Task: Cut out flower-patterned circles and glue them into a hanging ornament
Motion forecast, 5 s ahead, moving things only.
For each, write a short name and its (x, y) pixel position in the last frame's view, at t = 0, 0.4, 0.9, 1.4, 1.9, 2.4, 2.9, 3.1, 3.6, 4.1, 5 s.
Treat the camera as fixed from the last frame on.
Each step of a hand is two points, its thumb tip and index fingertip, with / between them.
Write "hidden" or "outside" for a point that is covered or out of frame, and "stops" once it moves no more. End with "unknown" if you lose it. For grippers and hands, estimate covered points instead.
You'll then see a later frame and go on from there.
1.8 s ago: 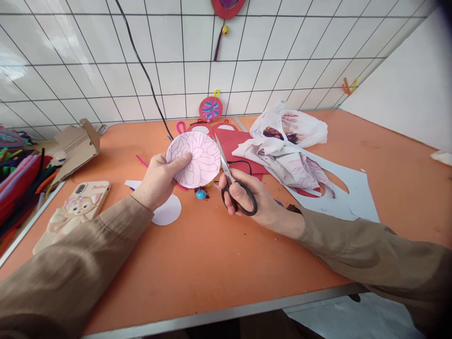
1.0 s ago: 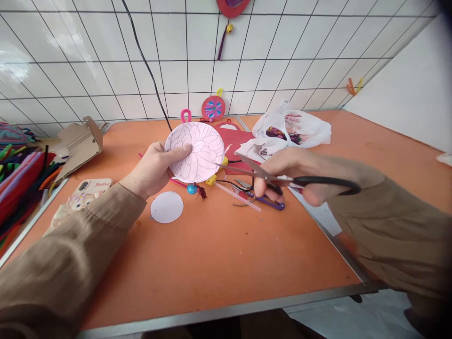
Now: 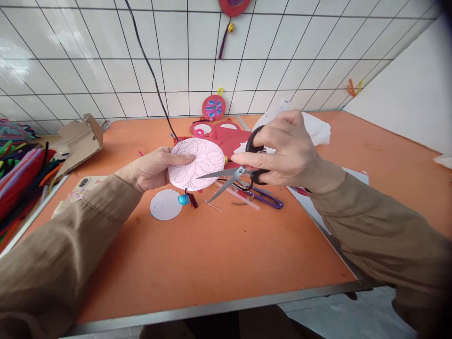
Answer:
right hand: (246, 157)/(230, 161) (236, 161)/(227, 163) (239, 155)/(232, 162) (237, 157)/(234, 163) (234, 160)/(236, 166) (241, 153)/(238, 162) (246, 150)/(242, 160) (242, 152)/(241, 161) (248, 150)/(243, 162) (238, 154)/(240, 158) (240, 151)/(237, 159)

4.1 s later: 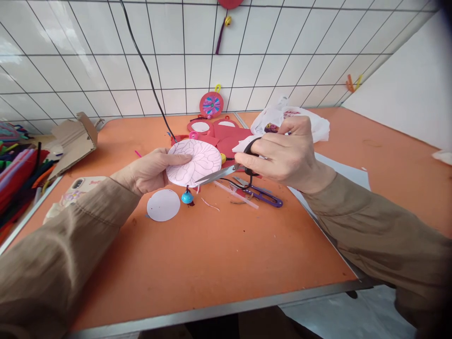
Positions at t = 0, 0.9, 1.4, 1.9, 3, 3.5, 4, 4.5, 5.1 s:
flower-patterned paper circle ornament with bell and tassel: (194, 163) (199, 162) (198, 163) (198, 162) (196, 161) (189, 148) (179, 143) (178, 148) (197, 192)
black-handled scissors: (238, 167) (236, 168) (235, 169) (235, 169) (237, 167) (217, 205) (245, 149) (251, 147) (248, 149)
left hand: (194, 159)/(199, 155) (197, 159)/(201, 153) (196, 158)/(201, 151) (196, 157)/(201, 152) (195, 154)/(197, 153) (190, 141)/(190, 145) (179, 137)/(179, 138) (177, 139)/(181, 137) (200, 183)/(199, 188)
right hand: (237, 153)/(238, 157) (239, 149)/(236, 158) (236, 152)/(235, 160) (242, 149)/(238, 161) (235, 151)/(240, 165) (227, 205)/(223, 202) (242, 165)/(244, 154) (249, 157)/(254, 149) (255, 156)/(259, 157)

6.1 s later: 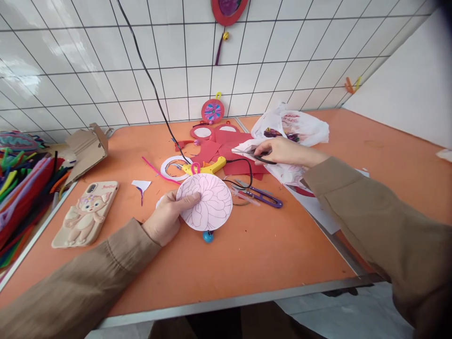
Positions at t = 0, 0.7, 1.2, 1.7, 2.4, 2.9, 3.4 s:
flower-patterned paper circle ornament with bell and tassel: (205, 202) (193, 189) (195, 194) (185, 187) (175, 182) (175, 182) (179, 183)
black-handled scissors: (254, 156) (250, 157) hidden hidden hidden (241, 161) (241, 161)
yellow hot glue gun: (209, 168) (209, 168) (209, 168) (213, 159) (225, 135) (226, 207) (219, 217)
left hand: (207, 193)/(205, 197) (193, 182)/(192, 183) (200, 186)/(196, 184) (186, 179)/(186, 172) (177, 174)/(175, 166) (177, 174)/(174, 169) (181, 176)/(178, 171)
right hand: (255, 160)/(255, 159) (254, 164)/(259, 161) (230, 161)/(214, 160) unknown

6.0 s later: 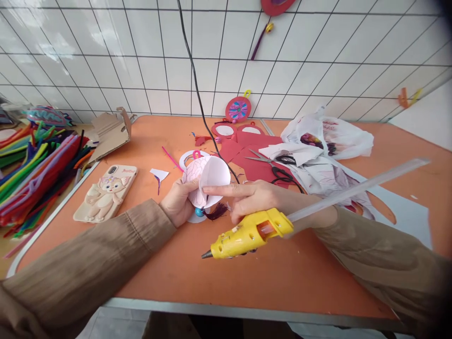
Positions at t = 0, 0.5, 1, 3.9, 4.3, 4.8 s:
flower-patterned paper circle ornament with bell and tassel: (206, 182) (200, 180) (200, 180) (200, 170) stops
yellow hot glue gun: (251, 234) (261, 218) (273, 201) (253, 170) stops
left hand: (212, 180)/(209, 175) (204, 174)/(204, 171) (205, 172)/(201, 170) (201, 173)/(197, 171) stops

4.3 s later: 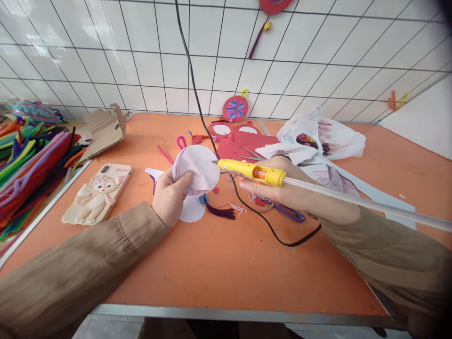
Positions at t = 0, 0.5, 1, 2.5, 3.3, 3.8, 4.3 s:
yellow hot glue gun: (251, 170) (251, 170) (254, 182) (260, 178) (250, 182) (244, 184) (244, 187)
left hand: (197, 172)/(193, 169) (197, 171)/(193, 168) (193, 169)/(191, 166) (190, 169)/(188, 162) (188, 168)/(187, 154) (188, 168)/(187, 156) (188, 169)/(188, 158)
right hand: (238, 183)/(263, 187) (239, 180)/(263, 186) (242, 196)/(267, 196) (248, 187)/(257, 182) unknown

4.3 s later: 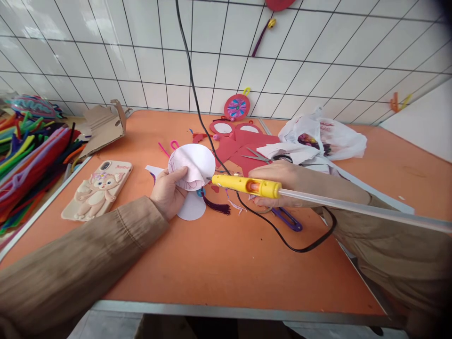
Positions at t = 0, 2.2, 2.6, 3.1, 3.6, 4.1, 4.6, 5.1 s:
flower-patterned paper circle ornament with bell and tassel: (191, 168) (193, 168) (195, 167) (195, 168) (194, 167) (199, 168) (202, 167) (206, 167)
yellow hot glue gun: (246, 186) hidden (248, 195) (249, 193) (243, 166) (238, 180) (263, 174) (263, 174)
left hand: (189, 167)/(189, 156) (188, 167)/(190, 157) (191, 167)/(193, 156) (192, 167)/(193, 157) (191, 166)/(191, 158) (196, 166)/(196, 160) (198, 165)/(200, 152) (197, 148)/(211, 150)

